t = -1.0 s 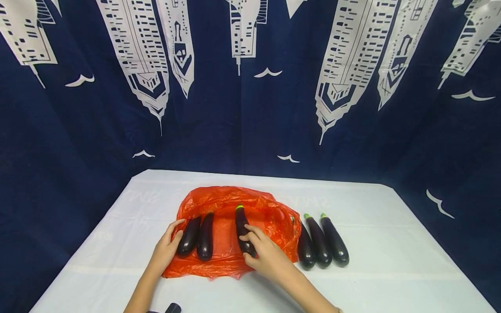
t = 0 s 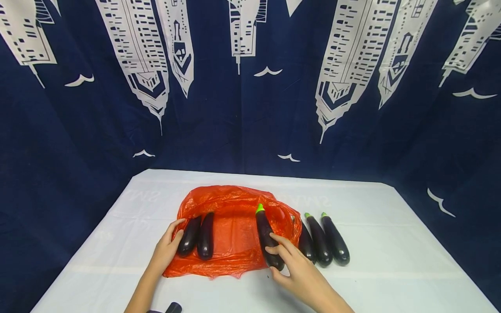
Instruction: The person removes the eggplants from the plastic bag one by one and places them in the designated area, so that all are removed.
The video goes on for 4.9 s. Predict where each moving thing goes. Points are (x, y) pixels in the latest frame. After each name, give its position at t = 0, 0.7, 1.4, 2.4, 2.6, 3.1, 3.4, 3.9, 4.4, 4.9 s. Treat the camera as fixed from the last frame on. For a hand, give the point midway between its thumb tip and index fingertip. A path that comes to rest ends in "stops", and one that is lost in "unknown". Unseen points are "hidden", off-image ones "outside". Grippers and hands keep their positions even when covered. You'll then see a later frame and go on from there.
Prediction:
dark purple eggplant: (267, 236) (313, 229) (346, 225) (351, 237) (351, 237) (350, 236) (354, 238) stops
right hand: (274, 261) (321, 253) (353, 240) (358, 251) (357, 253) (355, 250) (352, 248) (345, 242) (335, 236) (314, 235)

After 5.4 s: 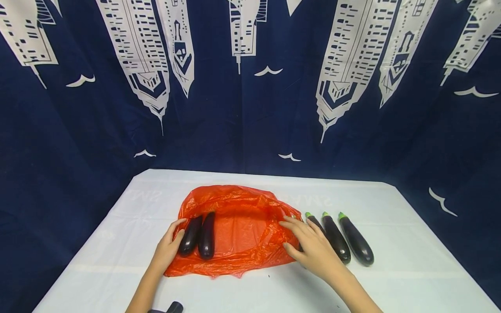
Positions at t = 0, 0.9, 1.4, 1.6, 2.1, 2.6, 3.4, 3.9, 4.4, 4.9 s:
dark purple eggplant: (207, 236) (207, 236) (207, 236) (207, 236) (207, 236) (207, 236) (208, 236) (211, 236) (220, 236) (234, 233)
right hand: (287, 234) (243, 235) (224, 236) (218, 237) (208, 242) (205, 246) (206, 250) (211, 250) (222, 249) (236, 246)

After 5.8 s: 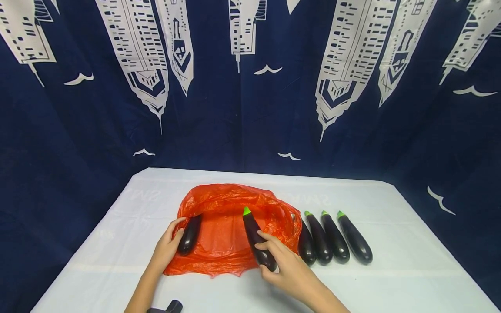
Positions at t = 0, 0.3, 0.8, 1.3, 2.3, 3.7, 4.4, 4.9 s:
dark purple eggplant: (257, 239) (267, 242) (291, 239) (315, 233) (356, 223) (373, 234) (364, 234) (365, 234)
right hand: (263, 258) (274, 261) (299, 260) (323, 253) (362, 231) (380, 239) (370, 245) (370, 243)

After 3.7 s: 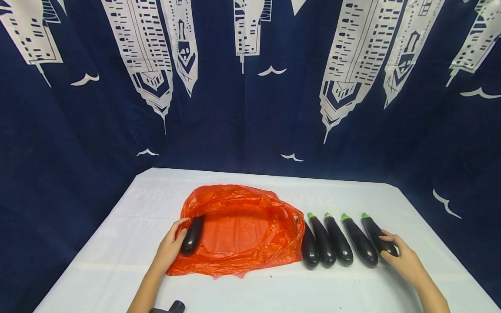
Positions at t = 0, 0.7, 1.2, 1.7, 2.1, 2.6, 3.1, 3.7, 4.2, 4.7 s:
right hand: (385, 242) (374, 248) (375, 246) (365, 246) (353, 244) (333, 244) (307, 241) (274, 240) (244, 238) (219, 236)

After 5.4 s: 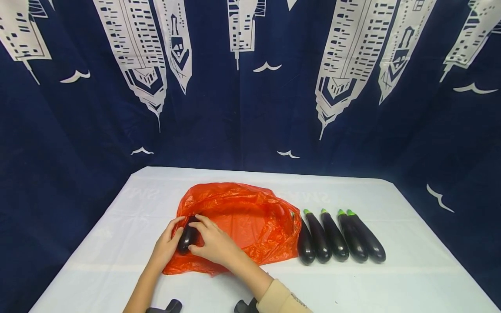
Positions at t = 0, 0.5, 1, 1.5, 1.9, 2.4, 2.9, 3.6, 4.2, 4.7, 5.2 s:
dark purple eggplant: (189, 233) (189, 234) (190, 233) (191, 233) (194, 233) (200, 235) (205, 237) (219, 242) (231, 246) (243, 250) (254, 256)
right hand: (194, 236) (188, 241) (188, 240) (191, 240) (195, 242) (198, 244) (205, 247) (218, 256) (231, 265) (244, 269) (255, 276)

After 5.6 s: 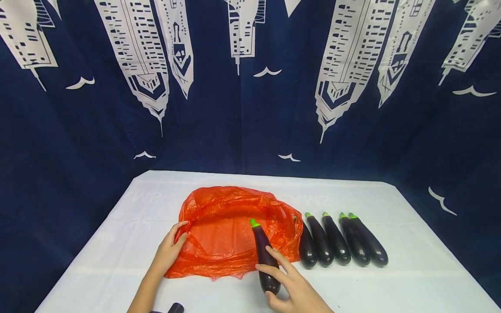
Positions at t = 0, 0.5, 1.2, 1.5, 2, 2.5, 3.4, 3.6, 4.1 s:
dark purple eggplant: (265, 256) (286, 251) (321, 236) (336, 230) (357, 222) (376, 222) (378, 230) stops
right hand: (264, 281) (289, 277) (328, 257) (343, 249) (366, 236) (382, 234) (388, 237) stops

